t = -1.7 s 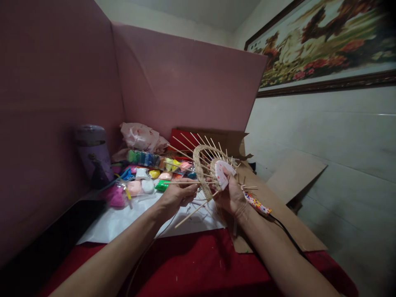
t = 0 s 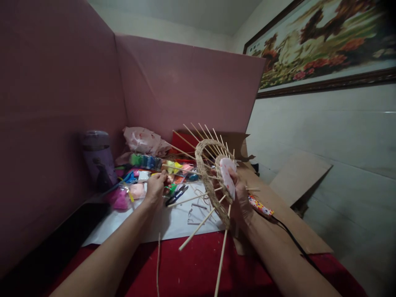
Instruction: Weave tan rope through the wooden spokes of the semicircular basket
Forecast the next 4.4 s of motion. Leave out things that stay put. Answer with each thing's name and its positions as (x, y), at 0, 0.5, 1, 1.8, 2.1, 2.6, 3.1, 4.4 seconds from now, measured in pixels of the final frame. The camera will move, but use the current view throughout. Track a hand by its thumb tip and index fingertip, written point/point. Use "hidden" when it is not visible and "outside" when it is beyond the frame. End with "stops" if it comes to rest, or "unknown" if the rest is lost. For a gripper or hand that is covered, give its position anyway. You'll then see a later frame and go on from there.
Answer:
semicircular basket with wooden spokes: (217, 175) (221, 173) (219, 173) (208, 177) (201, 183) (201, 181) (201, 180) (207, 182)
tan rope: (168, 177) (181, 177) (192, 186) (185, 185) (173, 179) (173, 179) (174, 181) (177, 179)
left hand: (171, 171)/(168, 178) (185, 177)/(182, 182) (195, 186)/(195, 188) (192, 185)/(194, 185) (186, 180)/(187, 169) (188, 176)/(188, 179) (190, 183)/(189, 181) (191, 181)/(192, 181)
right hand: (227, 171)/(217, 170) (230, 169)/(221, 168) (227, 170)/(218, 169) (221, 172)/(212, 174) (212, 179)/(203, 182) (213, 178)/(205, 179) (212, 175)/(205, 178) (217, 175)/(210, 177)

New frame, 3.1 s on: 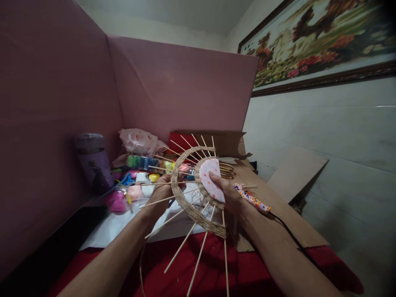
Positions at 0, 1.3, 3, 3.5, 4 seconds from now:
semicircular basket with wooden spokes: (199, 179) (204, 182) (206, 197) stops
tan rope: (171, 181) (174, 179) (161, 173) (161, 174) (149, 168)
left hand: (187, 182)/(186, 181) (188, 180)/(189, 181) (170, 173)/(168, 177) (167, 173)/(167, 175) (155, 167)/(156, 168)
right hand: (209, 174)/(202, 177) (214, 174)/(208, 176) (212, 186)/(202, 188) (211, 189)/(201, 192) (212, 189)/(203, 192)

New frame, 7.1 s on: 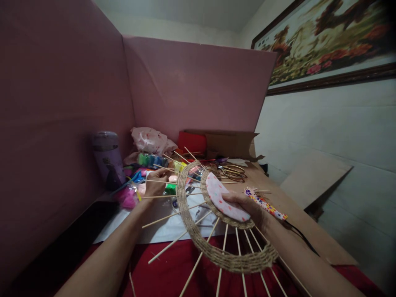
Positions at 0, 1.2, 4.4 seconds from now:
tan rope: (166, 172) (158, 164) (172, 179)
left hand: (172, 174)/(173, 170) (164, 164)/(162, 162) (188, 184)/(186, 184)

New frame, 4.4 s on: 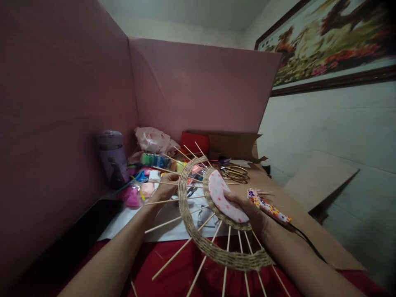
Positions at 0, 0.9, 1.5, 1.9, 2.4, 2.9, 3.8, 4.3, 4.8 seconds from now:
semicircular basket with wooden spokes: (213, 206) (227, 180) (261, 162) (276, 157) (308, 160) (291, 154) (239, 157) (193, 146) (189, 136)
tan rope: (175, 178) (196, 190) (204, 199) (202, 200) (191, 183) (181, 168) (218, 195) (219, 191) (227, 178)
left hand: (191, 184)/(189, 184) (206, 190)/(202, 196) (210, 204)/(211, 201) (204, 207)/(207, 203) unknown
right hand: (222, 194)/(211, 194) (237, 176)/(226, 173) (272, 170)/(264, 169) (276, 165)/(267, 170) (298, 166)/(290, 170) (282, 165)/(276, 168) (233, 179)/(229, 182) (228, 184)/(222, 190) (249, 171)/(244, 171)

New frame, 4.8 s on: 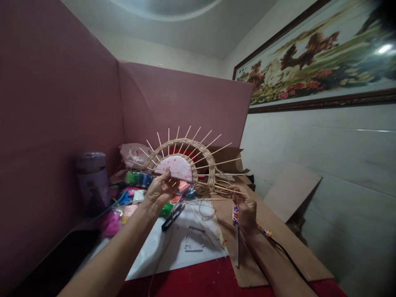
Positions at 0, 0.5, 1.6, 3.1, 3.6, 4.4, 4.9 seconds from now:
semicircular basket with wooden spokes: (177, 157) (179, 161) (183, 154) (176, 150) (189, 160) (189, 162) (190, 158)
tan rope: (213, 198) (213, 201) (214, 201) (217, 197) (217, 205) stops
left hand: (171, 171)/(170, 169) (174, 173)/(174, 170) (182, 170)/(179, 163) (174, 162)/(170, 158) (185, 170)/(182, 168) (189, 173)/(186, 166) (194, 175)/(190, 173)
right hand: (233, 190)/(229, 189) (223, 194)/(218, 195) (216, 198)/(211, 194) (224, 194)/(221, 195) (217, 199)/(216, 205) (217, 198)/(214, 202) (218, 197)/(219, 202)

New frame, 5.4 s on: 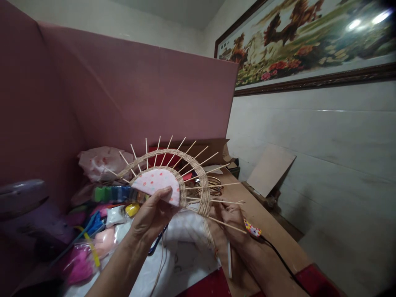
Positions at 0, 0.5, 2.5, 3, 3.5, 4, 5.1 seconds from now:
semicircular basket with wooden spokes: (161, 170) (153, 172) (174, 180) (179, 180) (164, 176) (160, 178) (178, 183)
tan rope: (206, 219) (206, 217) hidden (204, 231) (203, 218) (202, 216) hidden
left hand: (171, 190)/(169, 183) (163, 188)/(162, 185) (178, 192)/(188, 189) (183, 193)/(200, 200) (175, 188)/(181, 186) (173, 188)/(179, 186) (182, 198)/(194, 202)
right hand: (213, 201)/(210, 207) (219, 199)/(218, 204) unknown

